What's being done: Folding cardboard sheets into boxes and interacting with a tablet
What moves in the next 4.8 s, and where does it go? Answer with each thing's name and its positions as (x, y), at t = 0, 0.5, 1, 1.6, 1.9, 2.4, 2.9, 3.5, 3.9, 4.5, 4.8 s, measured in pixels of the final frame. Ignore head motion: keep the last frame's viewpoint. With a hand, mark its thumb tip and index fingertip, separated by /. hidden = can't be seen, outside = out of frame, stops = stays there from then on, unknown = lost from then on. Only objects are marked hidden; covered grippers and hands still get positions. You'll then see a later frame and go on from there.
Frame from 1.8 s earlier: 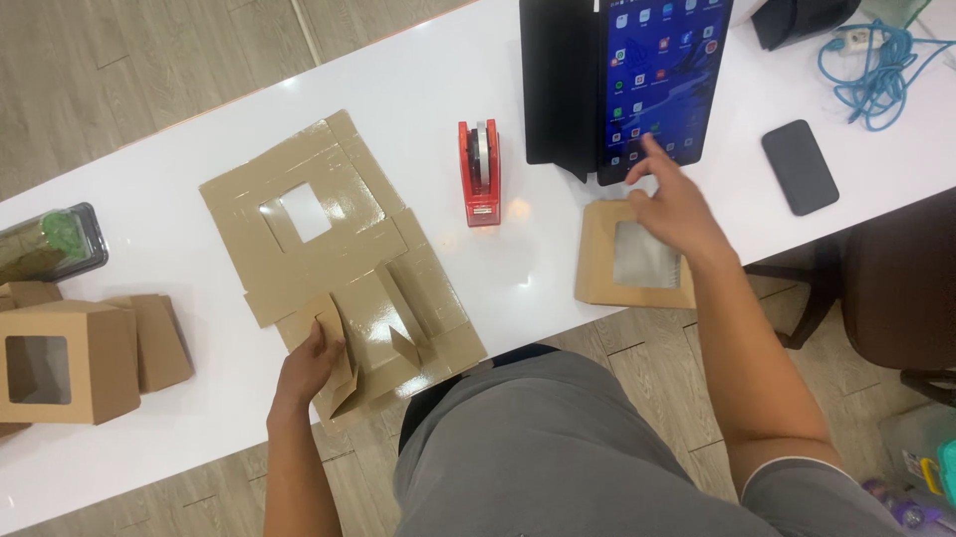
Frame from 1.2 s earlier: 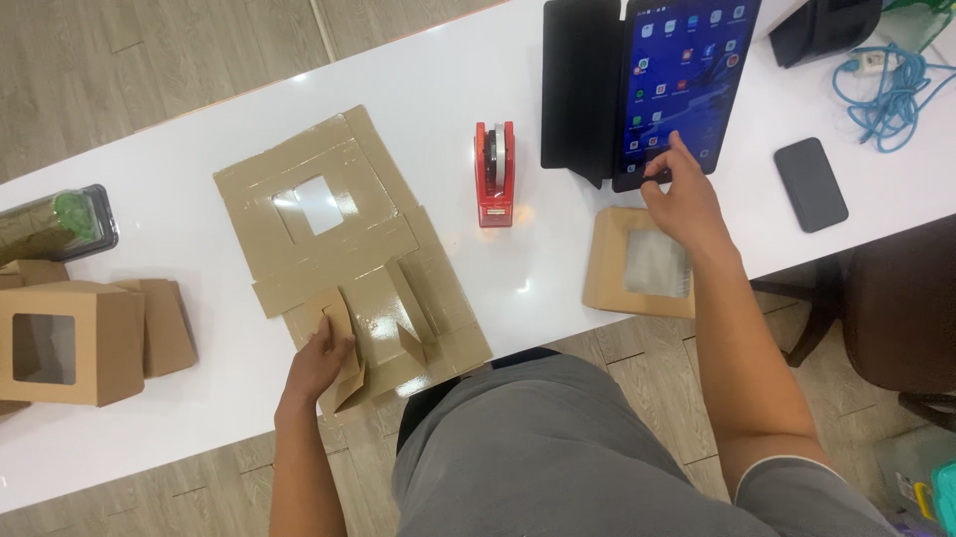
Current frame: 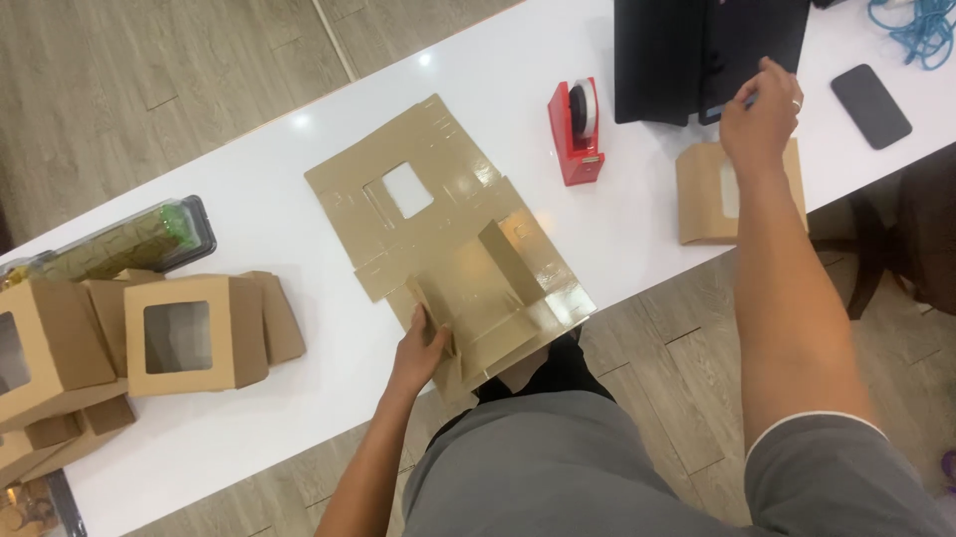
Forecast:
unfolded cardboard box blank with window: (436, 242) (424, 245) (436, 263) (396, 364) (456, 297) (461, 268) (431, 294) (427, 238) (424, 224) (401, 246) (402, 246)
left hand: (445, 325)/(415, 305) (406, 326)/(375, 275) (382, 323)/(406, 277) (397, 439)/(390, 433) outside (440, 417)/(426, 397) (421, 414)/(386, 378) (441, 364)/(400, 357) (479, 354)/(426, 353) (496, 361)/(461, 346) (481, 351)/(467, 362)
right hand: (749, 109)/(739, 103) (486, 288)/(500, 267) (574, 176)/(577, 112) (562, 305)/(531, 301) (561, 259)/(550, 247) (529, 270)/(545, 252) (529, 351)/(531, 334) (524, 310)/(516, 274) (517, 317)/(496, 291) (662, 138)/(664, 121) (725, 104)/(731, 55)

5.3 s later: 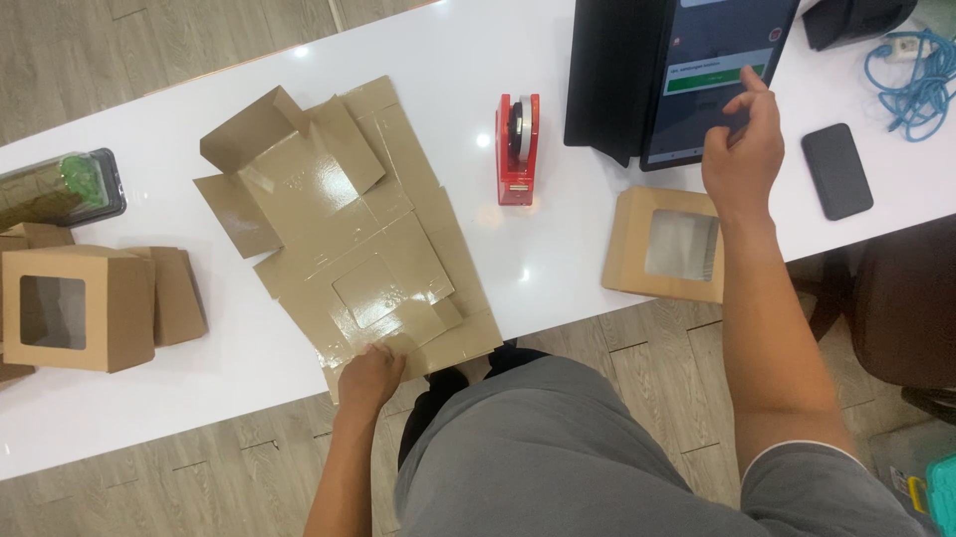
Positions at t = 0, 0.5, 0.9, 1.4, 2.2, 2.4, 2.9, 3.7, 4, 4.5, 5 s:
right hand: (728, 136)/(731, 120) (726, 139)/(730, 122) (710, 141)/(716, 126) (693, 136)/(703, 129) (666, 30)/(689, 18) (681, 29)/(697, 15) (667, 141)/(671, 134) (689, 136)/(699, 142) (685, 133)/(693, 128) (677, 126)/(700, 118) (661, 137)/(696, 124)

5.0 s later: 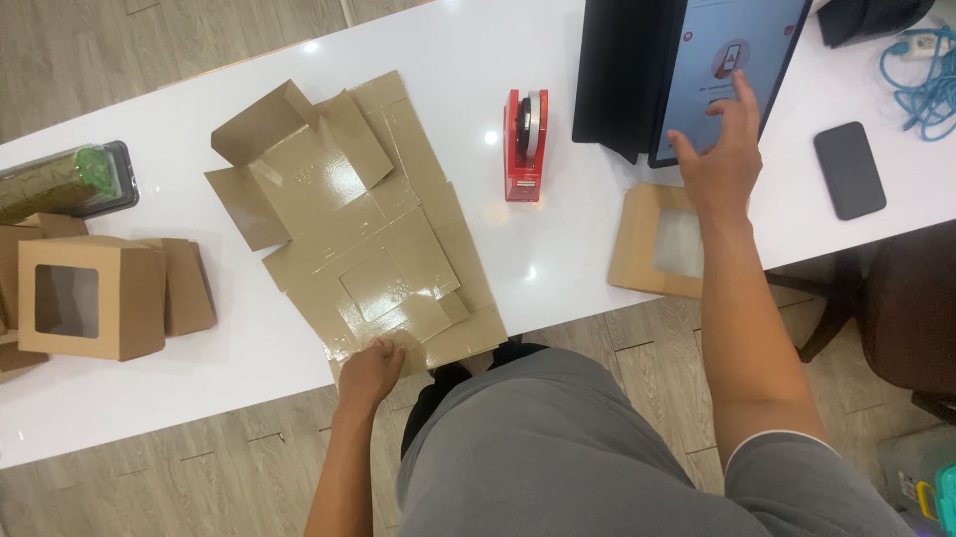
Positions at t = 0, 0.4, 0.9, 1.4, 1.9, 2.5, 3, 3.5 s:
left hand: (399, 348)/(392, 344) (399, 347)/(394, 347) (398, 349)/(393, 344) (399, 348)/(394, 352) (399, 348)/(395, 347) (405, 355)/(392, 346) (403, 360)/(394, 343) (325, 406)/(330, 377)
right hand: (671, 132)/(707, 119) (761, 133)/(752, 112) (686, 141)/(717, 136) (668, 150)/(717, 127) (679, 142)/(716, 134) (568, 230)/(565, 230) (454, 336)/(442, 295) (435, 294)/(420, 269)

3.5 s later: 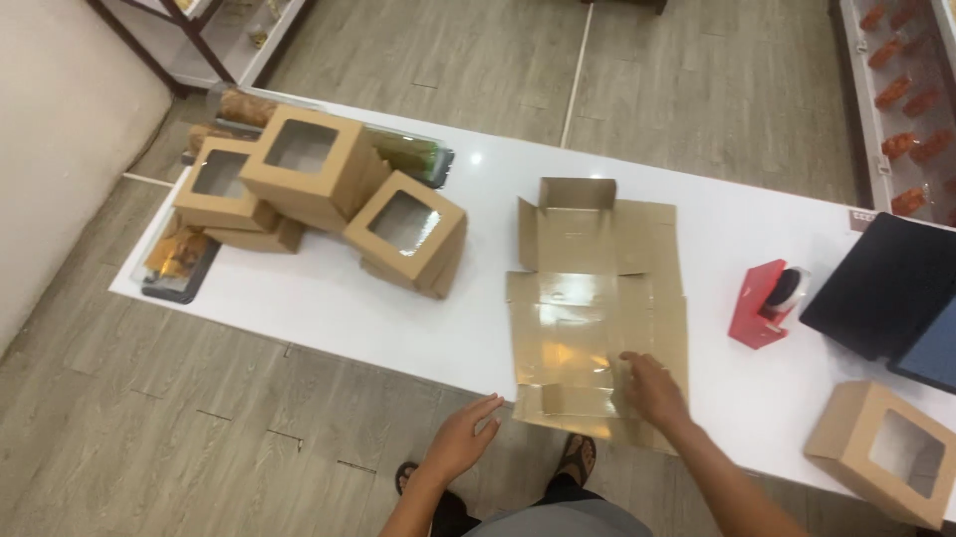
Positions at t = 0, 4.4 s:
left hand: (495, 425)/(500, 403) outside
right hand: (626, 383)/(620, 356) outside

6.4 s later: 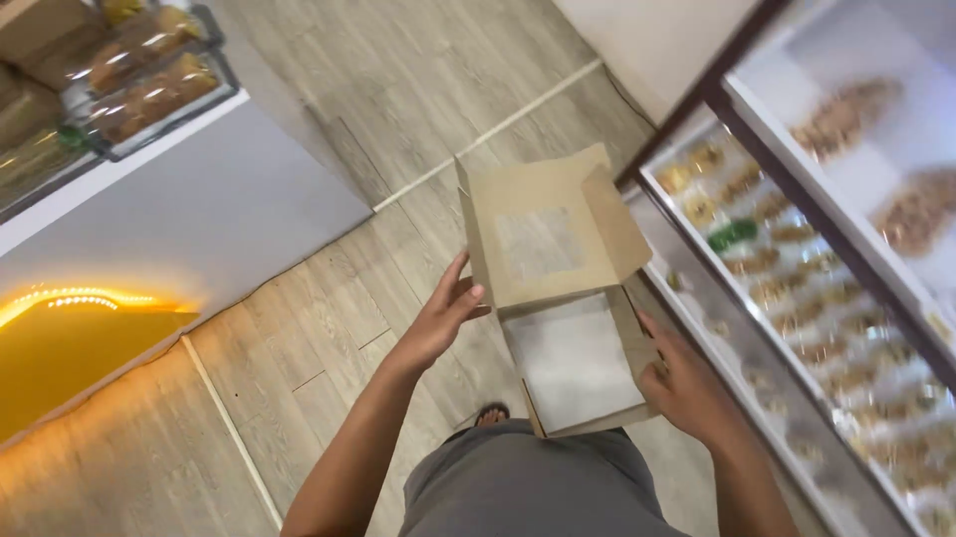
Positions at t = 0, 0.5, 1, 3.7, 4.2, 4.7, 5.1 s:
open cardboard box with white liner: (556, 301) (368, 25) outside outside outside outside outside
left hand: (481, 287)/(469, 253) (384, 147)/(338, 145) outside outside outside outside outside
right hand: (648, 374)/(642, 318) (541, 100)/(489, 73) outside unknown

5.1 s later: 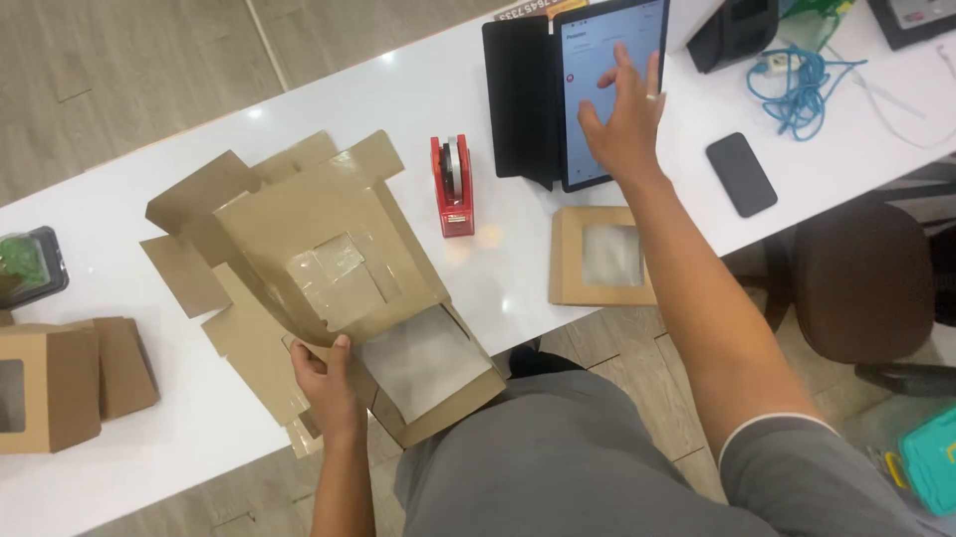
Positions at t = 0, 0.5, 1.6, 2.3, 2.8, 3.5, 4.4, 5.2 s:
open cardboard box with white liner: (381, 313) (349, 317) (366, 309) (368, 346) (372, 346) stops
left hand: (339, 337)/(329, 341) (321, 353)/(316, 383) (375, 336)/(330, 319) (359, 371)/(357, 371) (349, 371)/(361, 382) (356, 362)/(355, 370) (354, 360)/(354, 374) (355, 360)/(352, 363)
right hand: (590, 105)/(601, 95) (615, 94)/(615, 82) (650, 117)/(646, 103) (680, 89)/(663, 65) (667, 85)/(661, 71) (625, 118)/(625, 106) (626, 171)/(622, 168) (618, 201)/(608, 198)

